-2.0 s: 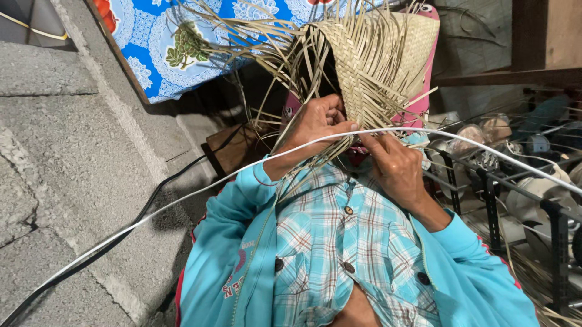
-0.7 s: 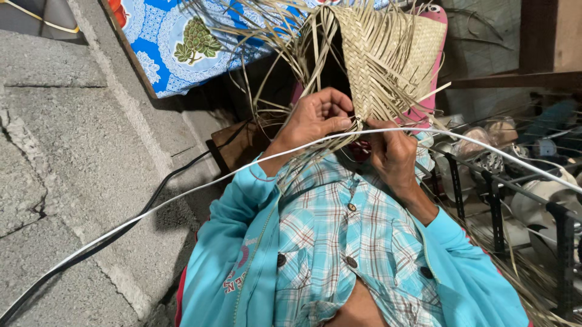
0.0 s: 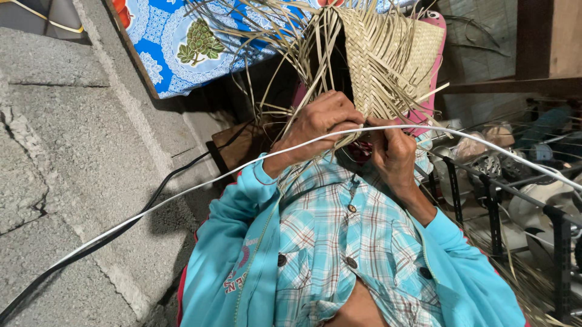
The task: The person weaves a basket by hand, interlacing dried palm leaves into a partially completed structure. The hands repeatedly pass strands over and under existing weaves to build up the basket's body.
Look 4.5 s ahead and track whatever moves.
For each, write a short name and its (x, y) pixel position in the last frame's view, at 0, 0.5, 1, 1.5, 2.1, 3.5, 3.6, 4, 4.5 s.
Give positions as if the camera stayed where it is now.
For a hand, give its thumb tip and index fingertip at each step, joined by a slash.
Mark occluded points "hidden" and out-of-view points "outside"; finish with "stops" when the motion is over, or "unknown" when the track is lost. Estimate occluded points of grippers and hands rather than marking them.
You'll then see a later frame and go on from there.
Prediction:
left hand: (359, 128)/(358, 122) (348, 118)/(347, 116) (264, 56)/(275, 58) (313, 86)/(314, 82) (354, 122)/(351, 125) (342, 120)/(342, 120) (341, 120)/(342, 120) (344, 121)/(344, 122) (351, 121)/(350, 122)

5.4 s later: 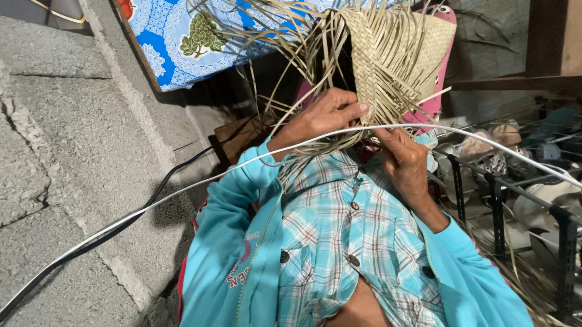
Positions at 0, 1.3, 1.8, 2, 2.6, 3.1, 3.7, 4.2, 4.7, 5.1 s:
partly woven palm leaf basket: (380, 60) (382, 59) (386, 58) (382, 60) (389, 56) (388, 57) stops
left hand: (368, 106)/(360, 126) (371, 104)/(363, 123) (371, 127)/(369, 102) (371, 120)/(365, 103) (367, 104)/(372, 107) (364, 106)/(366, 108) (366, 110)/(364, 112) (366, 108)/(367, 112) (387, 135)/(390, 127) (385, 141)/(383, 135)
right hand: (385, 148)/(373, 121) (452, 172)/(449, 158) (523, 158)/(527, 139) (553, 148)/(566, 128) (393, 141)/(390, 128) (392, 138)/(387, 124) (387, 140)/(381, 125) (377, 128)/(381, 123) (402, 140)/(412, 126) (412, 135)/(414, 131)

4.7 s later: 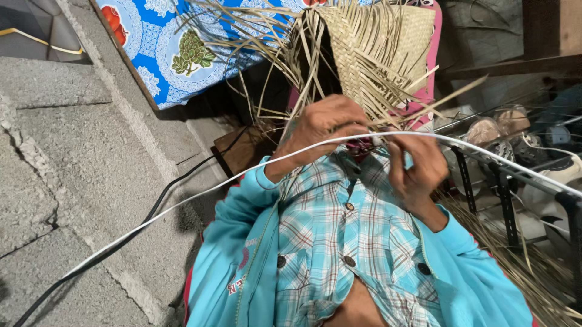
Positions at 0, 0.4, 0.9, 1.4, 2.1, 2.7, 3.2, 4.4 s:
left hand: (366, 131)/(369, 123) (366, 137)/(364, 131) (362, 132)/(357, 126) (363, 135)/(359, 132) (346, 127)/(344, 123) (343, 117)/(339, 112) (348, 119)/(346, 113) (352, 137)/(333, 105)
right hand: (383, 134)/(389, 120) (395, 128)/(396, 124) (442, 99)/(445, 104) (470, 83)/(466, 84) (367, 134)/(370, 126) (363, 124)/(366, 122) (366, 125)/(369, 124) (373, 133)/(360, 113)

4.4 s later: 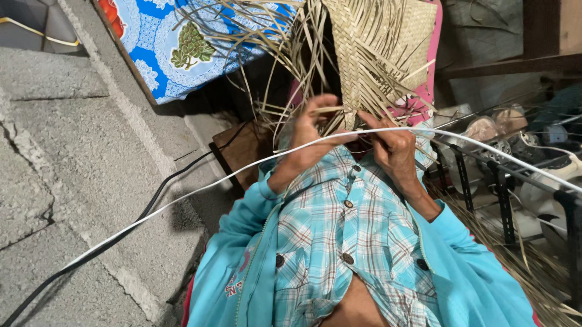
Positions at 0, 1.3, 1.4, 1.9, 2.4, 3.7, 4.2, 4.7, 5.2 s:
left hand: (354, 136)/(336, 103) (350, 111)/(345, 111) (353, 111)/(345, 112) (356, 107)/(342, 115) (359, 122)/(350, 120) (357, 115)/(348, 104) (353, 113)/(344, 99) (359, 123)/(354, 117) (356, 113)/(356, 115)
right hand: (375, 132)/(363, 112) (378, 142)/(362, 118) (378, 143)/(363, 118) (388, 149)/(374, 126) (403, 150)/(386, 124) (455, 154)/(448, 137) (382, 140)/(383, 126) (379, 132)/(383, 129) (384, 135)/(385, 138)

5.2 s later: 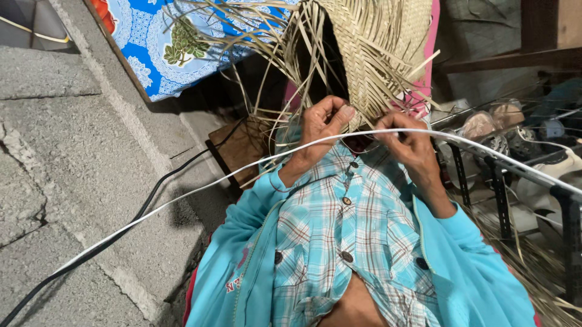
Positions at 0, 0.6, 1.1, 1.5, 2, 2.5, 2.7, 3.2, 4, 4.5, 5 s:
left hand: (351, 110)/(351, 112) (359, 114)/(352, 107) (347, 99)/(345, 112) (348, 100)/(345, 115) (348, 100)/(344, 112) (348, 96)/(350, 111) (347, 98)/(354, 106) (345, 106)/(351, 96) (327, 100)/(332, 94) (340, 107)/(337, 102) (343, 107)/(338, 109)
right hand: (379, 132)/(381, 135) (375, 144)/(377, 138) (392, 124)/(389, 109) (401, 145)/(386, 123) (387, 140)/(377, 117) (386, 139)/(375, 112) (382, 132)/(375, 115) (377, 122)/(371, 118) (369, 119)/(367, 118) stops

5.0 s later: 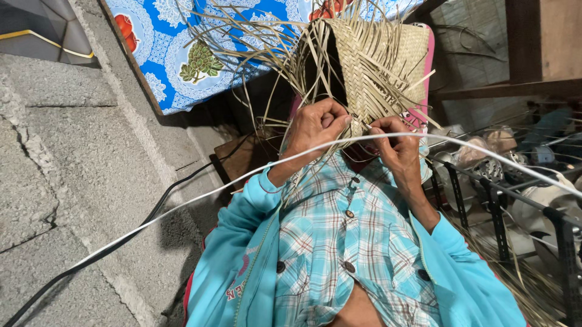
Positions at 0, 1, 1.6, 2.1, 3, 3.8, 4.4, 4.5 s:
left hand: (347, 119)/(343, 121) (350, 118)/(347, 116) (356, 117)/(349, 114) (355, 138)/(343, 130) (360, 114)/(354, 117) (352, 103)/(350, 105) (355, 118)/(351, 103) (353, 114)/(350, 103)
right hand: (374, 130)/(372, 130) (371, 129)/(372, 130) (371, 131)/(373, 124) (383, 132)/(375, 115) (393, 151)/(380, 123) (446, 182)/(432, 163) (571, 158)/(561, 156) (561, 157)/(554, 151)

